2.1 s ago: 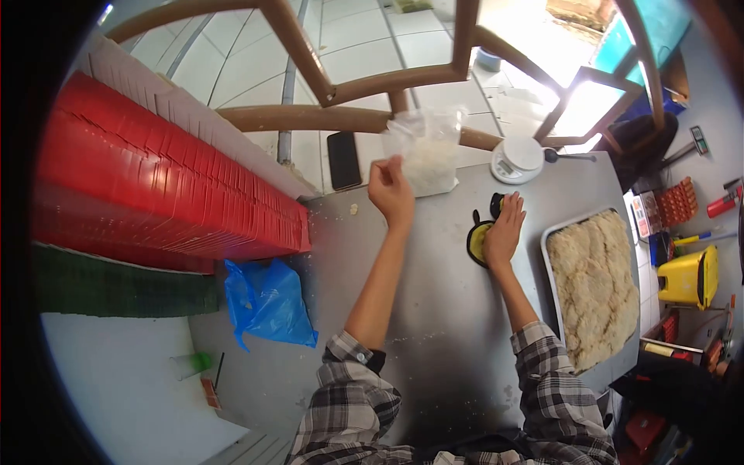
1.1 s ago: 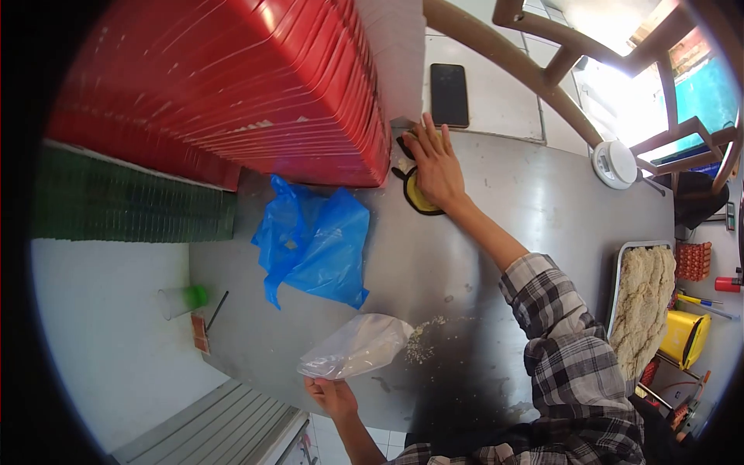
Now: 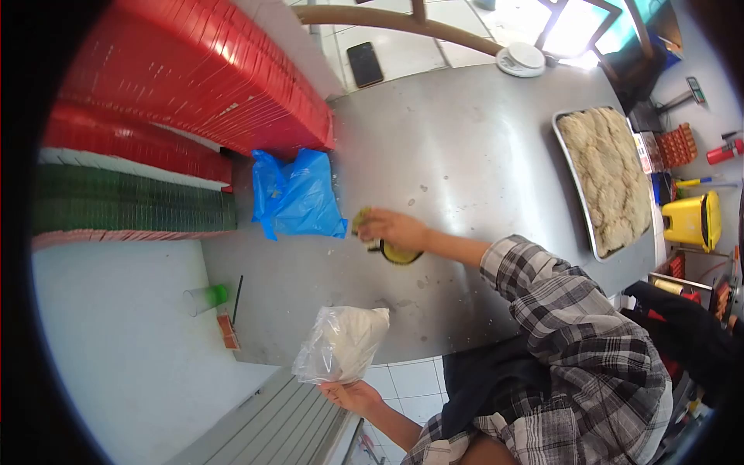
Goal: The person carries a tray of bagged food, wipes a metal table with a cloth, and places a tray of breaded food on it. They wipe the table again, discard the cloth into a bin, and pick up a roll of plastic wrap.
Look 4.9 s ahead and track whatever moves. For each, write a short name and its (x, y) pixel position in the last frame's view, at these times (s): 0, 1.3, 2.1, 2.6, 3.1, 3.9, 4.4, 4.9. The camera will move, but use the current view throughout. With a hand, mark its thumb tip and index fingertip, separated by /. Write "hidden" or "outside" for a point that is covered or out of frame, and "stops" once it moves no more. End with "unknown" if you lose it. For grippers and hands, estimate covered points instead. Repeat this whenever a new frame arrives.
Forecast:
clear plastic bag of flour: (342, 343) (345, 293) (339, 336) (480, 340) (639, 352) (642, 409) (653, 426) (681, 417)
yellow and black cloth: (386, 242) (423, 117) (404, 272) (410, 257) stops
left hand: (322, 381)/(314, 365) (320, 328)/(320, 318) (313, 376)/(307, 358) (428, 363)/(428, 339) (644, 341)/(637, 331) (649, 401)/(649, 399) (659, 407)/(659, 406) (646, 355)/(644, 351)
right hand: (384, 232)/(365, 234) (424, 100)/(405, 81) (398, 258)/(375, 260) (518, 352)/(519, 301) (635, 365)/(645, 358) (636, 419)/(636, 420) (653, 432)/(653, 432) (684, 424)/(683, 424)

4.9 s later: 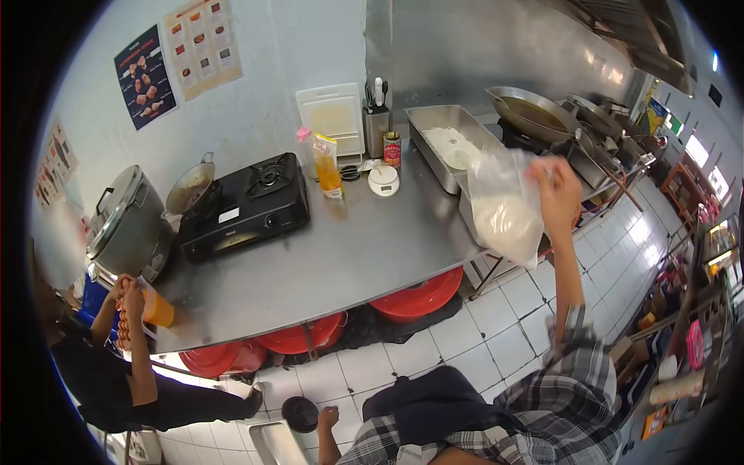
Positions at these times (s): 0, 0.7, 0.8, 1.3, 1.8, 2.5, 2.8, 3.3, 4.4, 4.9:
clear plastic bag of flour: (506, 209) (439, 102) hidden hidden hidden hidden hidden hidden hidden hidden
left hand: (339, 407)/(336, 407) (469, 419)/(468, 421) (489, 425)/(488, 425) (533, 436)/(533, 433) outside unknown
right hand: (537, 162)/(538, 162) (439, 107)/(440, 100) (426, 98)/(428, 86) (335, 120)/(325, 110) (199, 464)/(195, 461) unknown

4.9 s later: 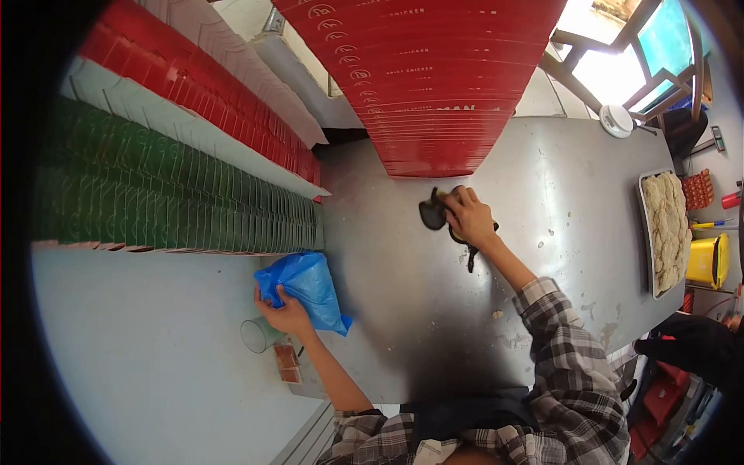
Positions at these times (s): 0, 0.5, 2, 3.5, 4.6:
yellow and black cloth: (446, 219) (500, 256) (551, 327) (594, 334) (636, 319)
left hand: (279, 282)/(260, 286) (371, 207)/(354, 190) (427, 328)/(429, 300) (459, 367)/(433, 348) (605, 354)/(611, 327)
right hand: (450, 209)/(448, 196) (508, 253)/(508, 241) (565, 324)/(568, 312) (602, 331)/(610, 322) (646, 307)/(651, 297)

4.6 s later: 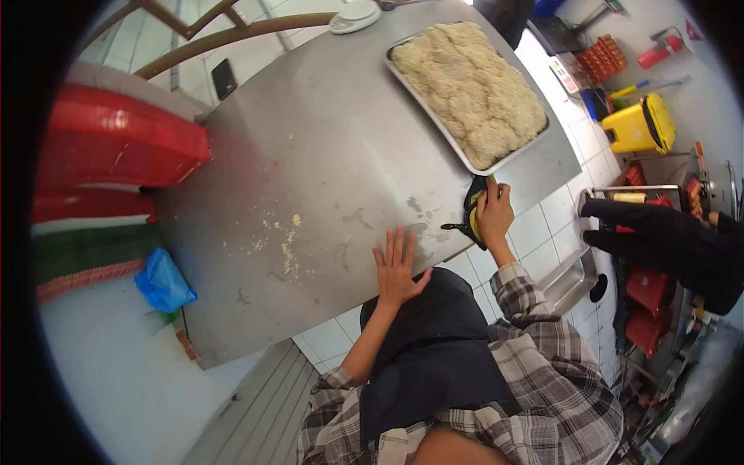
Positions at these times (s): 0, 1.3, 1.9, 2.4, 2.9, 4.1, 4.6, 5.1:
yellow and black cloth: (475, 209) (285, 180) (332, 231) (354, 249) (329, 265) (321, 285) (304, 318) (323, 328)
left hand: (429, 267)/(407, 231) (253, 222)/(239, 200) (313, 252)/(293, 233) (266, 279)/(268, 258) (311, 274)/(302, 253) (334, 282)/(365, 291) (311, 295)/(333, 296) (308, 308)/(323, 309)
right hand: (483, 190)/(487, 174) (283, 173)/(262, 168) (328, 225)/(306, 224) (354, 232)/(339, 215) (320, 248)/(301, 235) (327, 285)/(309, 278) (309, 327)/(301, 325) (317, 341)/(308, 340)

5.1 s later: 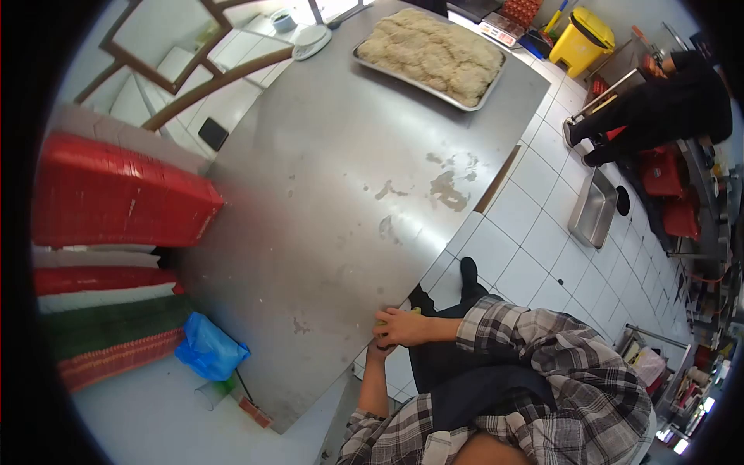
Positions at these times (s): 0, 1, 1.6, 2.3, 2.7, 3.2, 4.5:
yellow and black cloth: (395, 320) (587, 83) (597, 16) outside (620, 2) (625, 11) (605, 15)
left hand: (370, 319)/(385, 315) (552, 92)/(564, 94) (578, 30)/(583, 32) outside outside (582, 28)/(583, 32) (605, 10)/(604, 13)
right hand: (394, 337)/(384, 339) (594, 83)/(587, 72) (603, 19)/(599, 13) outside (626, 5)/(626, 3) (629, 13)/(633, 14) (613, 20)/(613, 19)

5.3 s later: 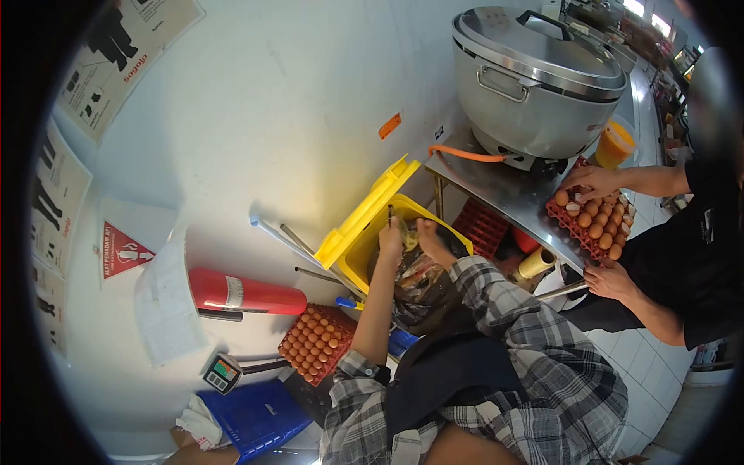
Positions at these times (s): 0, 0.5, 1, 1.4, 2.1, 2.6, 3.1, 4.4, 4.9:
yellow and black cloth: (407, 235) (405, 246) (412, 236) (415, 235) (405, 243) (403, 251) (404, 242) (457, 280) (560, 312)
left hand: (395, 214)/(401, 220) (401, 225)/(397, 220) (403, 222)/(403, 215) (412, 217)/(413, 212) (399, 226)/(400, 225) (386, 239)/(395, 245) (410, 251)/(397, 240) (451, 276)/(452, 263) (540, 289)/(543, 292)
right hand: (411, 220)/(412, 214) (393, 249)/(406, 207) (407, 249)/(421, 206) (412, 246)/(414, 218) (403, 255)/(403, 226) (381, 228)/(380, 219) (382, 213)/(378, 191) (488, 277)/(490, 257) (590, 341)/(593, 331)

